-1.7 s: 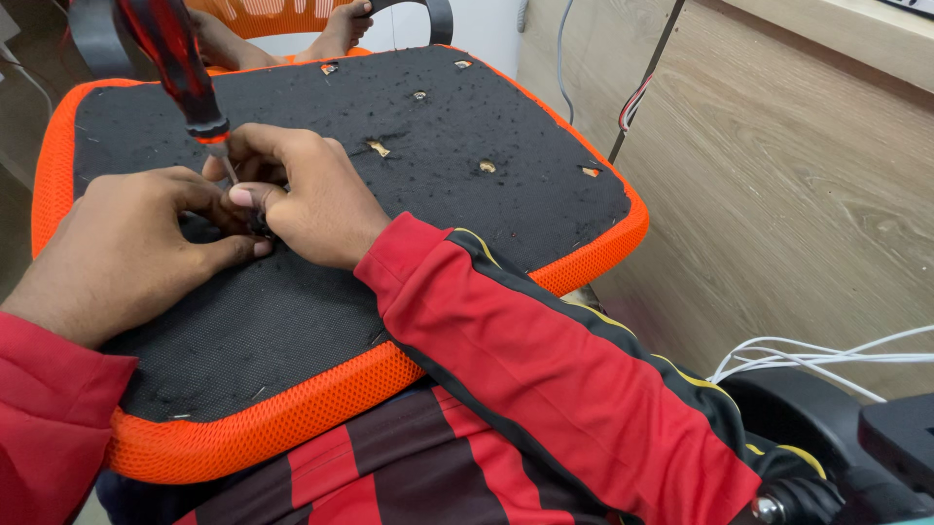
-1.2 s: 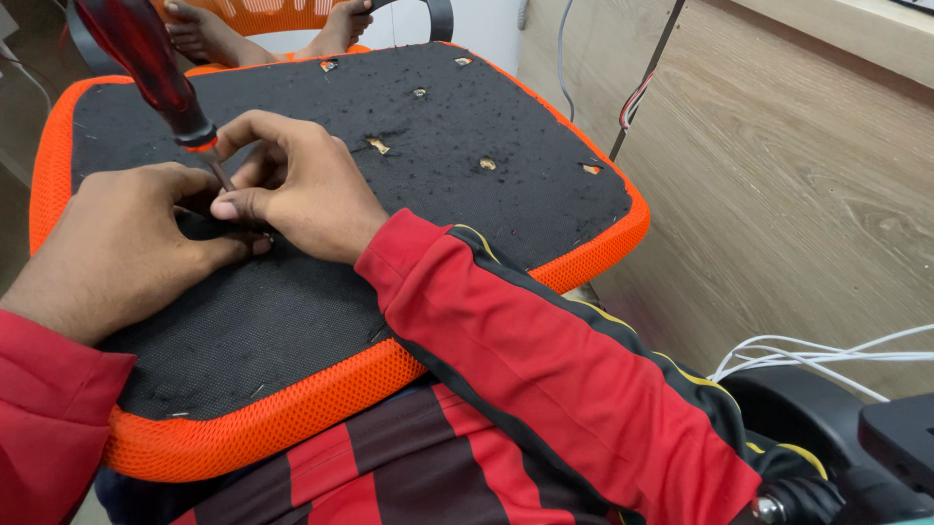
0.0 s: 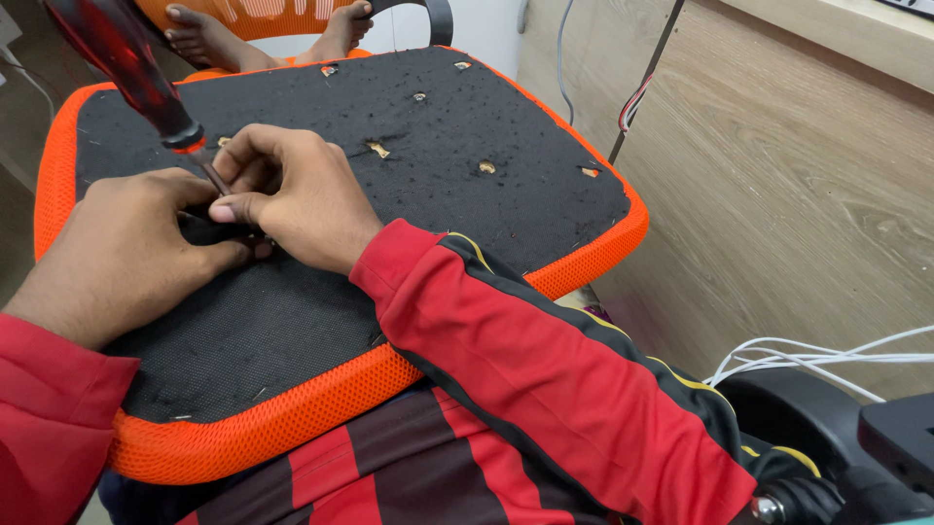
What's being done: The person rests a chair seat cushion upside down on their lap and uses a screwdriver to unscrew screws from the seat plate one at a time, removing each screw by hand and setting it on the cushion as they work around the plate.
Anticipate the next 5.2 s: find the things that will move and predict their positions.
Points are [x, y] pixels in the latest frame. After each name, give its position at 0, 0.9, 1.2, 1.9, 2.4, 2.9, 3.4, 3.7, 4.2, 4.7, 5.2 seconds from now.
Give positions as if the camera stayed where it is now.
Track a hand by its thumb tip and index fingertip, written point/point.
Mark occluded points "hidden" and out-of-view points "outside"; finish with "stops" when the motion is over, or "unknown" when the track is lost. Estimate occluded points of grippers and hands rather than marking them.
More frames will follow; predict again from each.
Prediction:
red and black screwdriver: [169, 120] [174, 110] [169, 111] [181, 108] [178, 106] [184, 109] [169, 110] [198, 110] [167, 113] [206, 99] [185, 105]
right hand: [223, 207]/[228, 181] [214, 205]/[218, 185] [219, 192]/[201, 175] [214, 188]/[204, 171] [215, 191]/[205, 168] [223, 191]/[209, 173] [219, 188]/[203, 173] [215, 208]/[228, 187] [204, 198]/[206, 180] [225, 181]/[208, 163] [215, 184]/[205, 166]

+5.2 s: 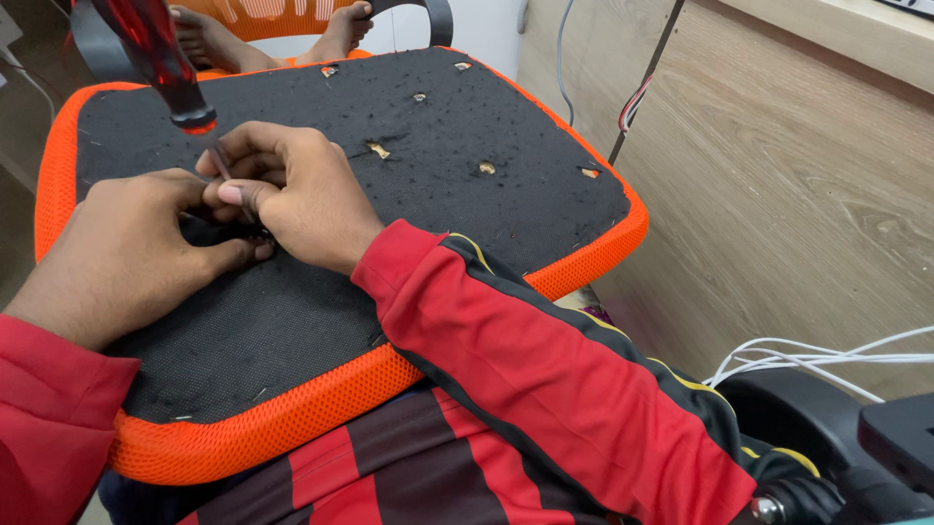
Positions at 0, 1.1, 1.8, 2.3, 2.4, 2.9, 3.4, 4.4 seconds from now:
red and black screwdriver: [185, 104] [165, 107] [174, 98] [182, 97] [186, 97] [202, 96] stops

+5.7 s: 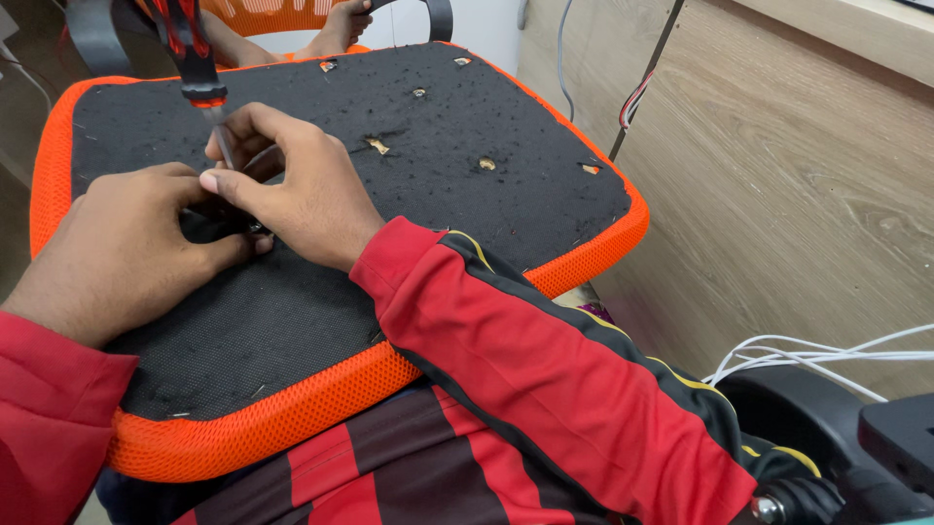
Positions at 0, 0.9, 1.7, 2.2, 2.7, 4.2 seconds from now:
red and black screwdriver: [200, 83] [183, 91] [164, 94] [166, 93] [186, 84] [198, 81]
right hand: [198, 174]/[215, 151] [210, 194]/[209, 173] [210, 185]/[198, 159] [205, 194]/[204, 162] [219, 179]/[207, 157] [241, 165]/[216, 157]

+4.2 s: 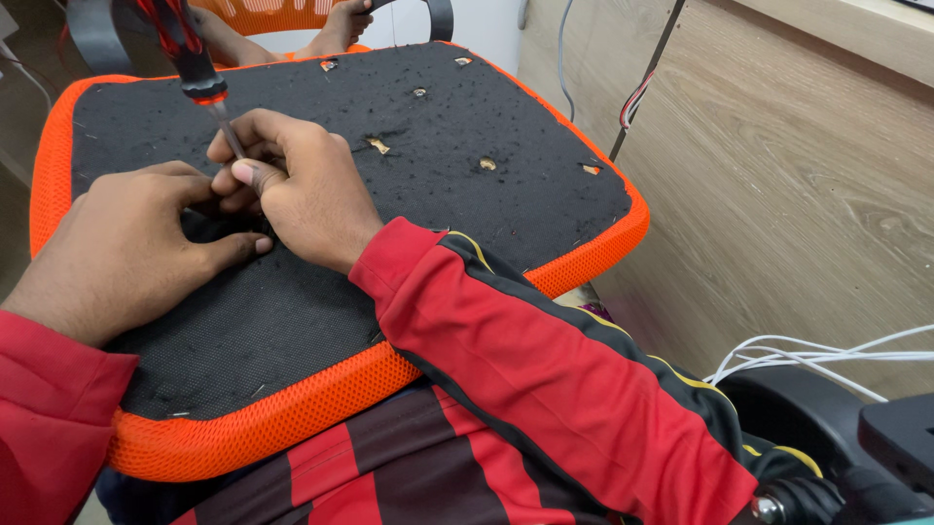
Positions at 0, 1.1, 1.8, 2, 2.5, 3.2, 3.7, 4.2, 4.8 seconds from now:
red and black screwdriver: [198, 77] [249, 54] [252, 55] [248, 59] [242, 62] [245, 64] [247, 62] [245, 62] [253, 61]
right hand: [241, 162]/[216, 154] [246, 139]/[230, 128] [244, 142]/[227, 130] stops

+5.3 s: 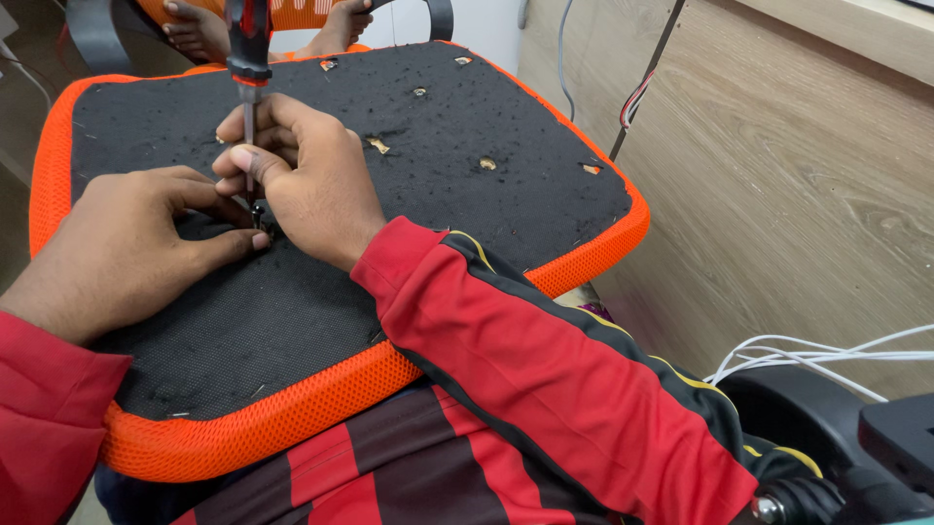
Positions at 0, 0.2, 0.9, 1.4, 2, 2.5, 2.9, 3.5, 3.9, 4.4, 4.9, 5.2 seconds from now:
red and black screwdriver: [248, 61] [249, 62] [252, 61] [244, 66] [239, 68] [254, 60] [244, 68] [249, 65] [245, 69] [305, 71] [419, 92] [424, 102]
black screw: [257, 219] [256, 219] [256, 217] [258, 219] [258, 221] [257, 218] [257, 222] [266, 233] [268, 234] [266, 230] [268, 235] [280, 236]
left hand: [260, 246]/[234, 223] [259, 245]/[235, 221] [257, 245]/[230, 221] [255, 241]/[233, 211] [257, 242]/[232, 208] [256, 244]/[231, 218] [253, 242]/[230, 210] [251, 243]/[235, 220] [251, 242]/[236, 210] [240, 241]/[237, 227] [241, 247]/[243, 235] [307, 265]/[309, 181]
right hand: [241, 146]/[226, 136] [242, 148]/[228, 135] [240, 147]/[226, 134] [238, 152]/[225, 142] [236, 155]/[222, 143] [241, 145]/[227, 133] [236, 155]/[222, 143] [240, 152]/[226, 139] [242, 157]/[227, 142] [303, 152]/[292, 145] [401, 170]/[394, 164] [405, 182]/[396, 174]

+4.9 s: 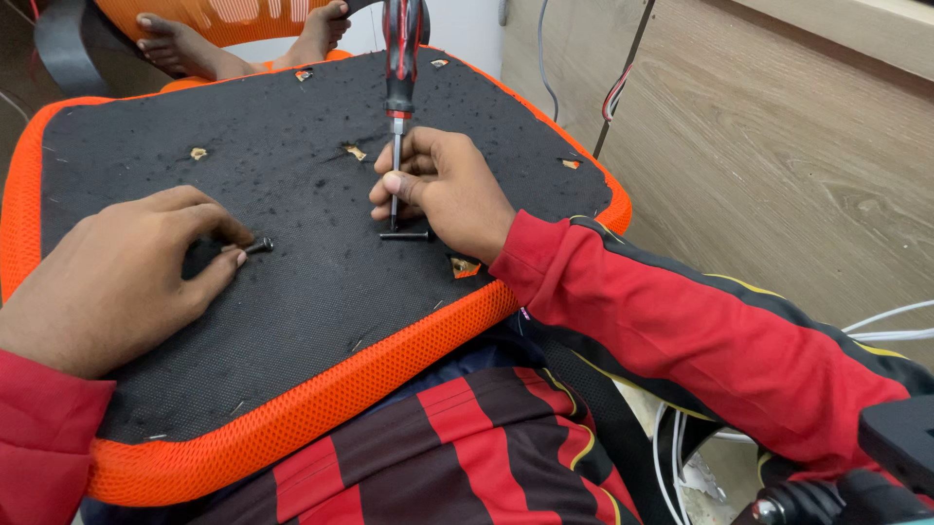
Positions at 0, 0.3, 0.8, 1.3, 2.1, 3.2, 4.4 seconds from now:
red and black screwdriver: [400, 96] [405, 106] [403, 105] [422, 101] [519, 51] [485, 47] [445, 95]
black screw: [404, 236] [404, 236] [404, 236] [405, 227] [338, 186] [271, 181] hidden
left hand: [231, 262]/[232, 249] [299, 275]/[295, 191] [399, 263]/[385, 182] [396, 234]/[377, 174] [331, 192]/[319, 201] [261, 185]/[249, 189] [259, 205]/[278, 160]
right hand: [387, 175]/[379, 169] [391, 187]/[382, 179] [381, 188]/[375, 174] [387, 175]/[381, 163] [478, 111]/[477, 104] [463, 124]/[461, 116] [436, 173]/[447, 156]

